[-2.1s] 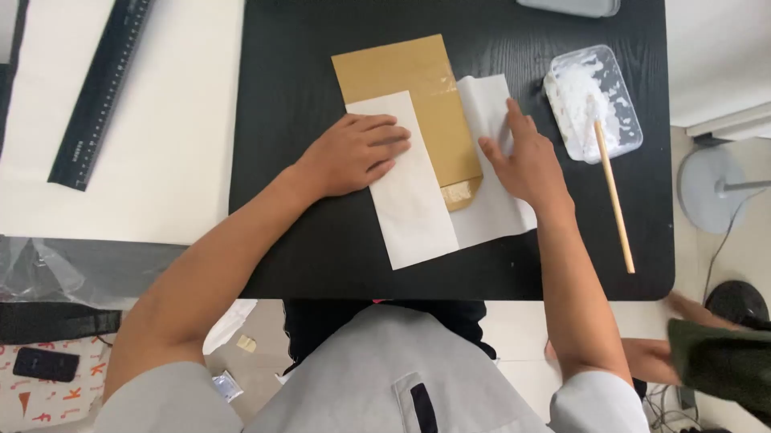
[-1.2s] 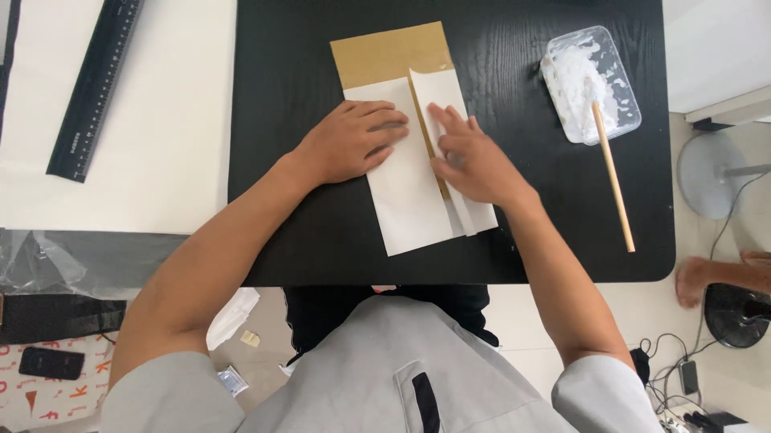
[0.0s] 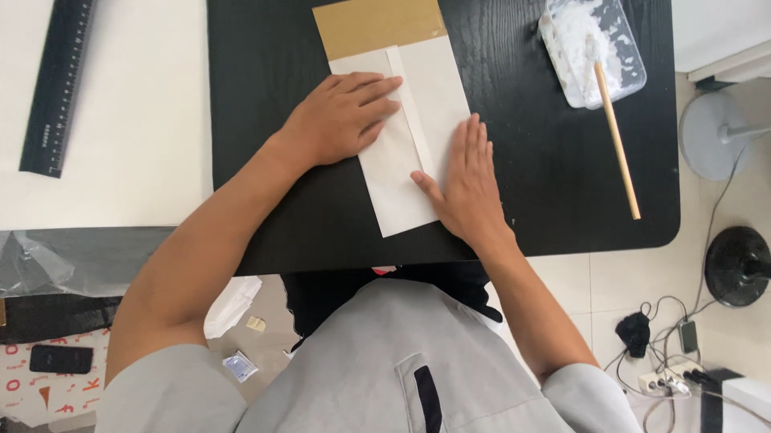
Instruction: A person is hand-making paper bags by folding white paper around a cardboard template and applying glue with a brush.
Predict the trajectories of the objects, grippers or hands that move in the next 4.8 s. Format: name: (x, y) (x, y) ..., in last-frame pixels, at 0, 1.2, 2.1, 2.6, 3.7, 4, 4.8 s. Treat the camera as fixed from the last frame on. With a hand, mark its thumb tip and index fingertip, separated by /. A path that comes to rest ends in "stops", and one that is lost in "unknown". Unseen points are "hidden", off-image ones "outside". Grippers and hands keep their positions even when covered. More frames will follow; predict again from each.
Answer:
white paper sheet: (410, 136) (402, 140) (432, 134) (429, 133) (430, 132) (429, 135) (431, 128)
left hand: (380, 121)/(392, 101) (370, 127)/(377, 112) (403, 79)/(398, 38) (419, 97)/(412, 49) (351, 152)/(355, 115) (368, 154)/(374, 112) (364, 139)/(373, 99)
right hand: (416, 173)/(464, 126) (467, 207)/(466, 207) (481, 175)/(482, 145) (450, 161)/(463, 119) (445, 162)/(458, 122) (445, 163)/(457, 123) (409, 154)/(397, 123)

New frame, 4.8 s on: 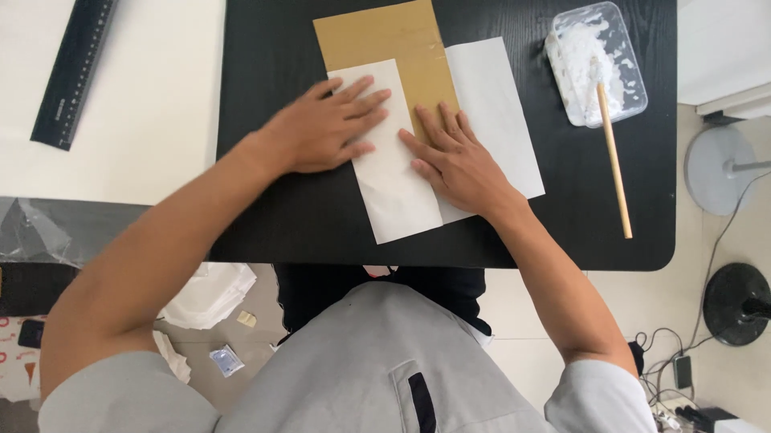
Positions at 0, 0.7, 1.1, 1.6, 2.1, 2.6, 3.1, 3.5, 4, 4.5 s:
white paper sheet: (437, 138) (432, 135) (424, 146) (419, 145) (416, 138) stops
brown cardboard template: (392, 82) (392, 82) (373, 95) (369, 95) (368, 91) stops
wooden glue brush: (613, 152) (613, 152) (613, 152) (613, 152) (681, 122) (703, 43) (720, 18) (634, 23) (617, 31) (610, 52)
left hand: (370, 145)/(381, 107) (362, 281)/(384, 255) (394, 118)/(403, 106) (416, 110)/(419, 104) (419, 103)/(421, 92) (435, 96)/(429, 94) (460, 73)/(463, 73) (458, 70)/(466, 64) stops
right hand: (414, 163)/(403, 132) (411, 162)/(399, 137) (408, 171)/(391, 150) (478, 170)/(470, 150) (640, 136)/(686, 114) (694, 32)/(684, 44) (764, 20)/(733, 15) (644, 22)/(634, 23) (582, 28)/(585, 31) (574, 46)/(579, 47)

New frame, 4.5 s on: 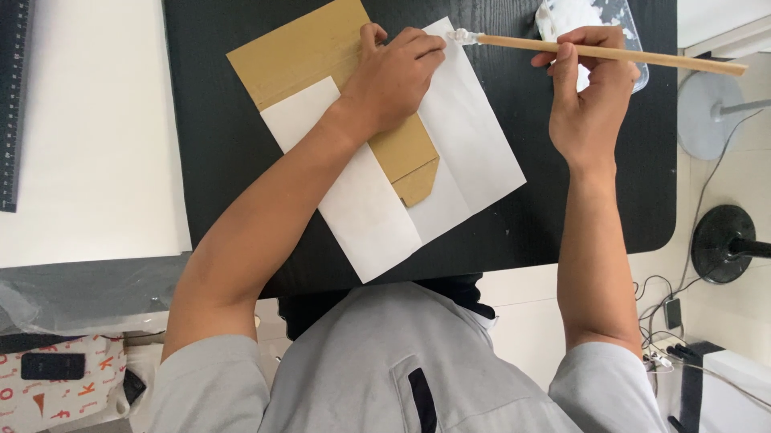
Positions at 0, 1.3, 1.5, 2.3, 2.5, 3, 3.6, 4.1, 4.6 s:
wooden glue brush: (596, 52) (702, 68) (653, 76) (622, 98) (622, 108) (669, 121) (700, 97) (651, 118) (648, 136)
right hand: (556, 40)/(561, 39) (705, 57)/(708, 56) (606, 59)/(618, 63) (569, 80)/(573, 84) (573, 89)/(572, 95) (639, 106)/(643, 104) (699, 85)/(707, 83) (583, 103)/(587, 101) (585, 121)/(590, 116)

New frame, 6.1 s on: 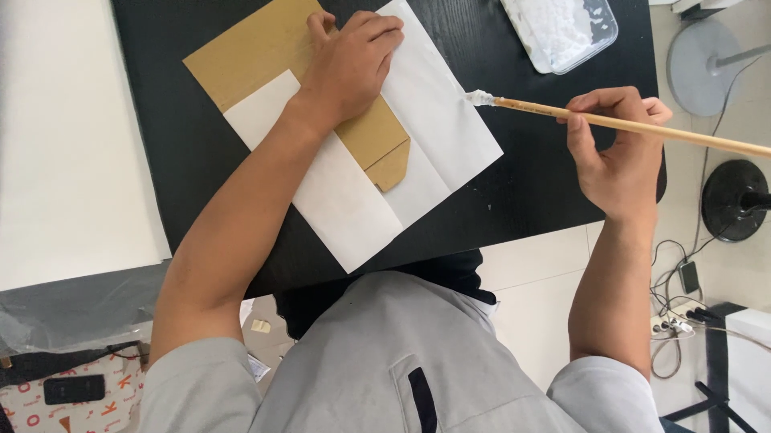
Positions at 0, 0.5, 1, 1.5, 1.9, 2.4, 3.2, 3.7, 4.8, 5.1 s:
wooden glue brush: (626, 125) (625, 138) (633, 155) (641, 172) (646, 185) (660, 171) (548, 51) (533, 66) (559, 109) (567, 120)
right hand: (566, 113)/(575, 105) (564, 122)/(573, 117) (572, 140)/(581, 136) (584, 157)/(592, 152) (589, 168)/(600, 162) (635, 161)/(646, 150) (501, 35)/(509, 35) (492, 53)/(499, 45) (519, 99)/(524, 87) (524, 108)/(526, 97)

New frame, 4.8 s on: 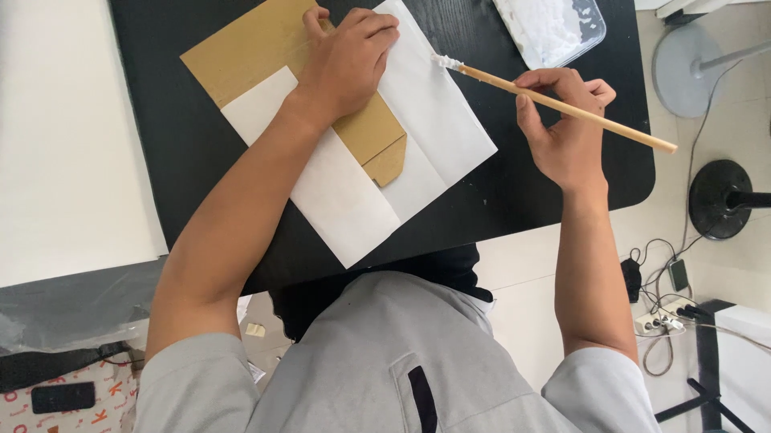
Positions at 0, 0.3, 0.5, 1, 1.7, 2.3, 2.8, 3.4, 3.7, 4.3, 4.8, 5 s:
wooden glue brush: (555, 105) (563, 115) (573, 124) (605, 144) (641, 116) (629, 110) (642, 129) (632, 155) (638, 164) (629, 126) (639, 128) (640, 127)
right hand: (515, 96)/(520, 83) (520, 104)/(522, 93) (526, 112)/(529, 101) (548, 132)/(554, 124) (582, 116)/(591, 100) (562, 111)/(568, 101) (580, 119)/(594, 119) (562, 150)/(572, 139) (578, 160)/(579, 150) (561, 119)/(560, 112) (587, 120)/(582, 117) (579, 129)/(576, 128)

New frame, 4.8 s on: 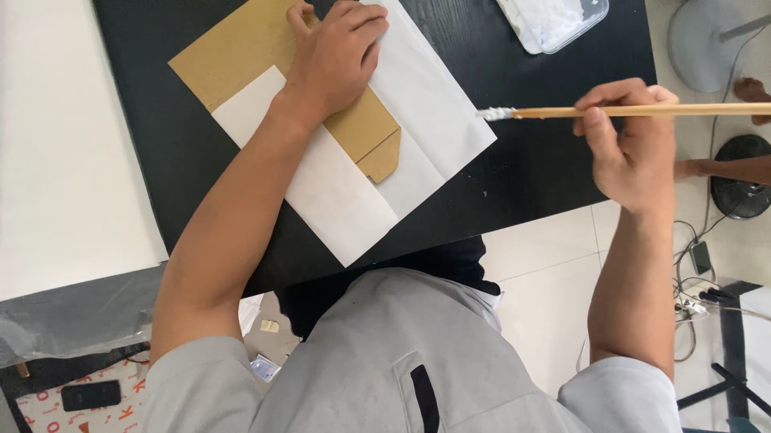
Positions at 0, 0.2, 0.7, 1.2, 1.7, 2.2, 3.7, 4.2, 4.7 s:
wooden glue brush: (638, 111) (640, 110) (639, 109) (631, 94) (631, 95) (640, 91) (598, 58) stops
right hand: (583, 106)/(579, 103) (576, 115)/(573, 115) (579, 115)/(574, 117) (559, 101)/(552, 100) (552, 91)/(545, 90) (585, 90)/(583, 95) (523, 56)/(521, 54) stops

